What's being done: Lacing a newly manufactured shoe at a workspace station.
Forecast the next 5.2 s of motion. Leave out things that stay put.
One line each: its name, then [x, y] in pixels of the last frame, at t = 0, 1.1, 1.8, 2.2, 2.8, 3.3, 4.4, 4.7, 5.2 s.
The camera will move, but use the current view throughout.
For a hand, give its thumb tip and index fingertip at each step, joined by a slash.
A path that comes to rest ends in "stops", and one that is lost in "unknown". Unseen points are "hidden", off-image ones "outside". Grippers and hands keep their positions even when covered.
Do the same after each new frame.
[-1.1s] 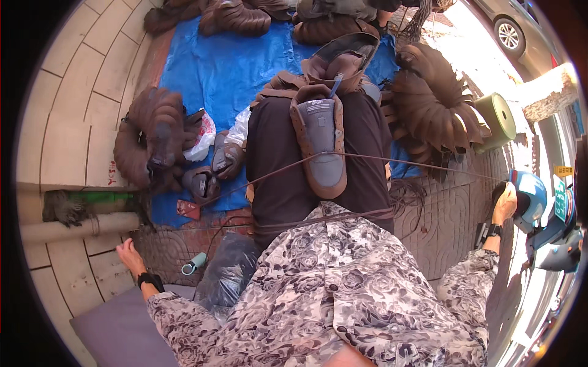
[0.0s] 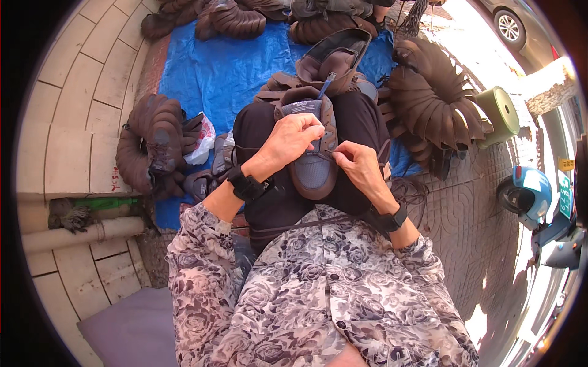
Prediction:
brown shoelace: [319, 152] [329, 155] [318, 149] [317, 151] [320, 148] [308, 158] stops
left hand: [322, 127]/[321, 135] [328, 148]/[322, 150] [315, 133]/[318, 128] [312, 143]/[313, 140] [318, 151]/[318, 148] [294, 132]/[294, 129] [299, 164]/[299, 169] stops
right hand: [336, 155]/[336, 152] [334, 161]/[335, 160] [332, 156]/[323, 138] [332, 155]/[321, 131] [331, 155]/[327, 135] [331, 156]/[325, 135] [315, 156]/[309, 151] stops

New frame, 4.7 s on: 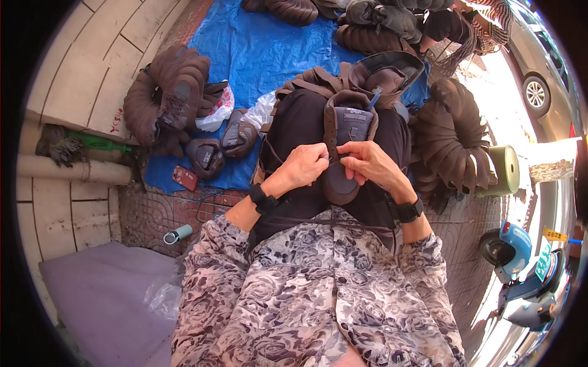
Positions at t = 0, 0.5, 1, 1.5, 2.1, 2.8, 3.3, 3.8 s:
brown shoelace: [334, 161] [333, 161] [336, 161] [334, 158] [347, 164] [349, 164] [339, 128] [338, 135]
left hand: [326, 163]/[323, 167] [327, 162]/[325, 166] [327, 154]/[340, 135] [328, 164]/[329, 151] [356, 122]/[346, 120] [344, 97]/[348, 104] [340, 76]/[348, 76] [339, 80]/[346, 84]
right hand: [346, 161]/[338, 154] [347, 163]/[335, 154] [344, 160]/[341, 154] [339, 158]/[337, 153] [370, 136]/[376, 130] [394, 77]/[389, 79] [350, 81]/[346, 84] [342, 95]/[333, 101]

